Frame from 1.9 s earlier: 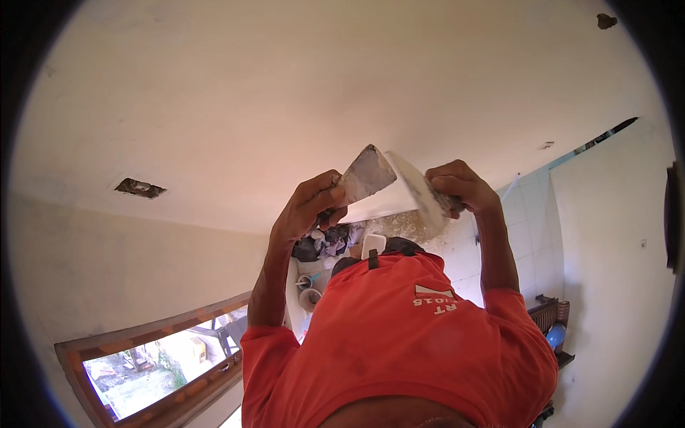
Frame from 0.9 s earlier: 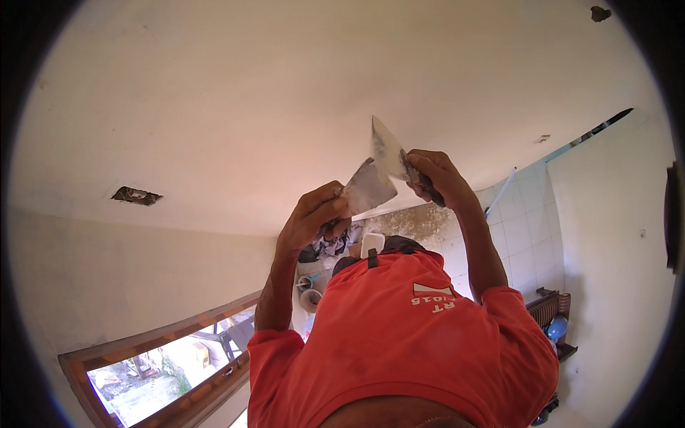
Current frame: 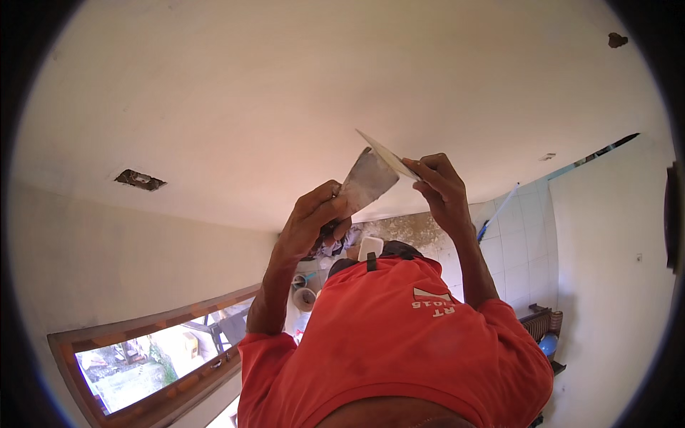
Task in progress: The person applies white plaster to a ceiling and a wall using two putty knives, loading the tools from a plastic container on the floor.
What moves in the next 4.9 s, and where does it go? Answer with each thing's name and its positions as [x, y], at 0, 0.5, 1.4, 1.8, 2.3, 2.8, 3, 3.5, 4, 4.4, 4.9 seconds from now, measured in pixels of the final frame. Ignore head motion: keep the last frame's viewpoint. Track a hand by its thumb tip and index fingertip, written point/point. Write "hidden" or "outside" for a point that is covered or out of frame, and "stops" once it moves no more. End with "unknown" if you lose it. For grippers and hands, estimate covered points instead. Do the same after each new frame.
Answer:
narrow putty knife: [352, 196] [359, 171] [342, 209] [350, 219] [356, 221] [356, 224] [353, 227] [348, 228] [344, 232] stops
wide putty knife with black and orange handle: [407, 170] [419, 189] [547, 132] [576, 137] [583, 134] [605, 122] [632, 99] hidden hidden hidden hidden
left hand: [340, 196]/[339, 209] [350, 192]/[354, 158] [341, 226]/[340, 216] [343, 228]/[344, 222] [353, 236]/[351, 230] [355, 233]/[353, 228] [356, 231]/[353, 226] [355, 226]/[352, 222] [356, 221]/[353, 218] stops
right hand: [417, 186]/[408, 163] [435, 194]/[422, 197] [541, 154]/[533, 139] [582, 147]/[562, 137] [588, 144]/[572, 132] [606, 132]/[597, 117] [626, 113]/[639, 102] unknown

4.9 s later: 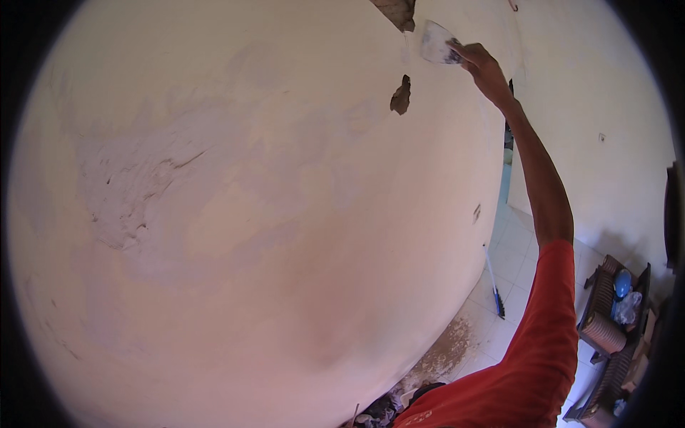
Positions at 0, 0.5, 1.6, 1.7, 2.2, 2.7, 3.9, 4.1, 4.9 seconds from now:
narrow putty knife: [354, 417] [352, 415] [344, 416] [345, 415] [363, 411] outside outside outside [403, 414]
wide putty knife with black and orange handle: [453, 51] [445, 44] [428, 50] [442, 54] [486, 295] [472, 359] [441, 382] [429, 389] [410, 390]
left hand: [356, 398]/[354, 398] [355, 400]/[353, 401] [347, 412]/[347, 413] [349, 413]/[349, 414] [363, 420]/[365, 420] outside outside outside [409, 412]/[393, 413]
right hand: [462, 61]/[447, 42] [458, 55]/[438, 39] [446, 60]/[426, 42] [460, 61]/[443, 46] [473, 304]/[471, 306] [469, 363]/[470, 363] [446, 386]/[443, 381] [435, 393]/[433, 389] [416, 390]/[415, 388]

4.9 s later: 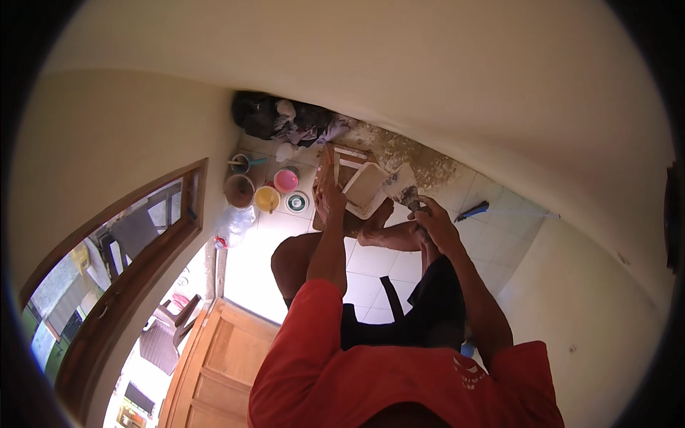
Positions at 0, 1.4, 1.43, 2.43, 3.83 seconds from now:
narrow putty knife: [335, 182] [244, 307] [238, 316] hidden hidden
wide putty knife with black and orange handle: [409, 197] [469, 274] [485, 286] hidden hidden
rectangular plastic plaster container: [365, 189] [359, 264] [367, 271] hidden hidden
left hand: [343, 189]/[329, 165] [323, 340]/[304, 297] [322, 351]/[303, 306] unknown
right hand: [420, 215]/[415, 202] [502, 314]/[496, 282] [513, 324]/[510, 287] unknown

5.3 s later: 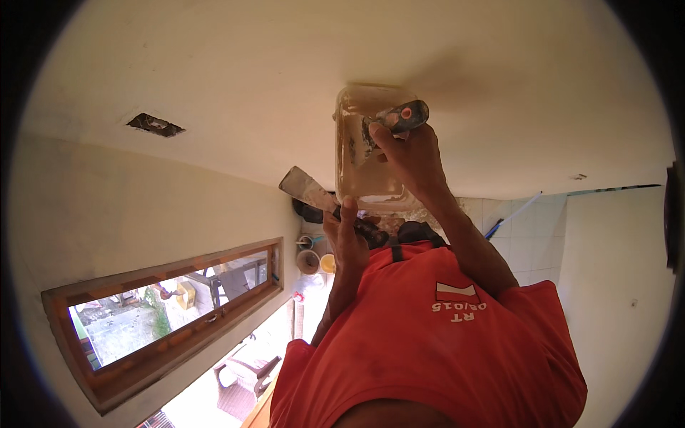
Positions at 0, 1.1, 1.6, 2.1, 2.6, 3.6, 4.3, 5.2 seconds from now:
narrow putty knife: [326, 202] [320, 198] [324, 198] [325, 200] [327, 198] [321, 205] [323, 223] [312, 222]
wide putty knife with black and orange handle: [383, 125] [415, 123] [391, 120] [388, 181] [398, 156] [389, 134] [381, 167] [367, 154]
rectangular plastic plaster container: [377, 148] [379, 154] [378, 150] [378, 150] [380, 152] [375, 151] [359, 162] [338, 158]
left hand: [347, 199]/[351, 193] [348, 197]/[342, 184] [354, 196]/[351, 178] [355, 196]/[350, 181] [352, 195]/[349, 180] [356, 206]/[343, 186] [368, 215]/[341, 202] [355, 213]/[316, 195]
right hand: [374, 125]/[381, 125] [427, 125]/[424, 113] [391, 131]/[374, 110] [392, 192]/[381, 175] [398, 164]/[388, 148] [391, 148]/[379, 128] [373, 171]/[371, 152] [353, 166]/[353, 153]

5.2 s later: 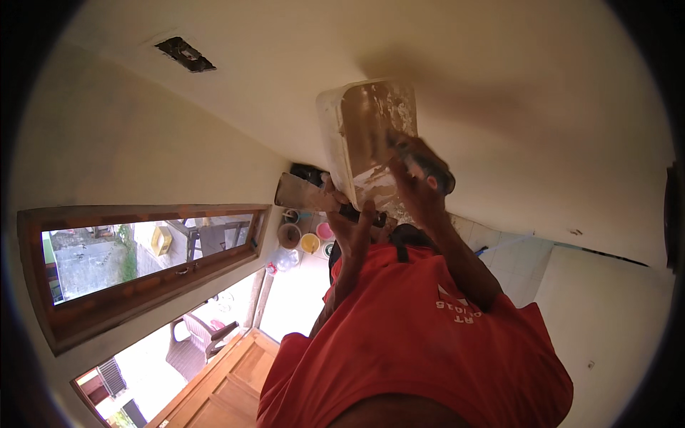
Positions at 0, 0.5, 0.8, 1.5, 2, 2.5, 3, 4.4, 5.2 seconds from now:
narrow putty knife: [324, 201] [323, 208] [317, 208] [309, 202] [300, 196] [305, 189] [298, 195] [294, 186] [288, 189]
wide putty knife with black and orange handle: [405, 150] [389, 128] [365, 173] [402, 119] [395, 127] [369, 152] [362, 200] [367, 198] [368, 146]
rectangular plastic plaster container: [369, 144] [365, 150] [356, 148] [354, 139] [338, 129] [348, 126] [343, 131] [347, 129] [341, 129]
left hand: [371, 204]/[335, 175] [369, 215]/[349, 205] [366, 211]/[330, 179] [360, 199]/[325, 176] [349, 192]/[321, 181] [346, 190]/[323, 166] [332, 196]/[315, 171] [326, 194]/[314, 165] [328, 193]/[309, 162]
right hand: [387, 158]/[391, 145] [379, 138]/[384, 119] [361, 182]/[360, 163] [391, 126]/[393, 107] [385, 139]/[387, 117] [355, 159]/[352, 131] [362, 194]/[340, 173] [374, 195]/[347, 174] [366, 150]/[344, 126]

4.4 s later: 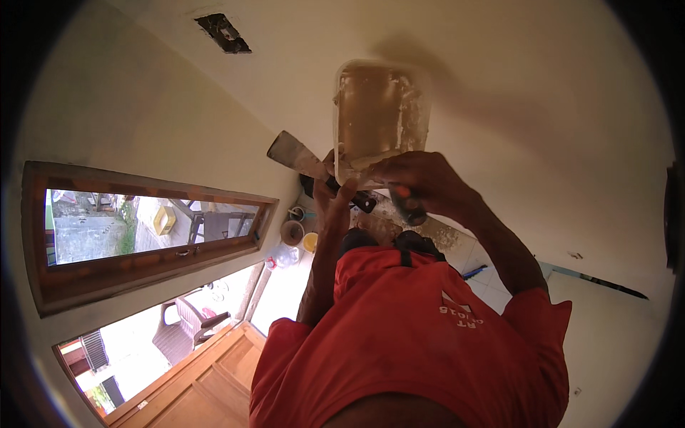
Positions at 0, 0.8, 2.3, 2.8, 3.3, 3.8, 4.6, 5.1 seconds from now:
narrow putty knife: [320, 171] [315, 173] [326, 234] [350, 217] [362, 233] [362, 221] [349, 187] [337, 179]
wide putty knife with black and orange handle: [392, 189] [400, 140] [436, 213] [428, 228] [423, 230] [409, 207] [413, 163] [393, 184]
rectangular plastic plaster container: [380, 123] [375, 122] [356, 212] [371, 221] [380, 229] stops
left hand: [352, 181]/[341, 155] [356, 180]/[337, 151] [331, 225]/[327, 218] [350, 222]/[349, 218] [362, 235]/[355, 229] [360, 223]/[360, 223] [347, 194]/[355, 195] [334, 188]/[340, 187]
right hand: [397, 188]/[376, 164] [397, 144]/[380, 118] [446, 203]/[435, 203] [440, 222]/[431, 221] [433, 227]/[426, 225] [429, 205]/[418, 202] [440, 183]/[426, 162] [419, 204]/[399, 188]

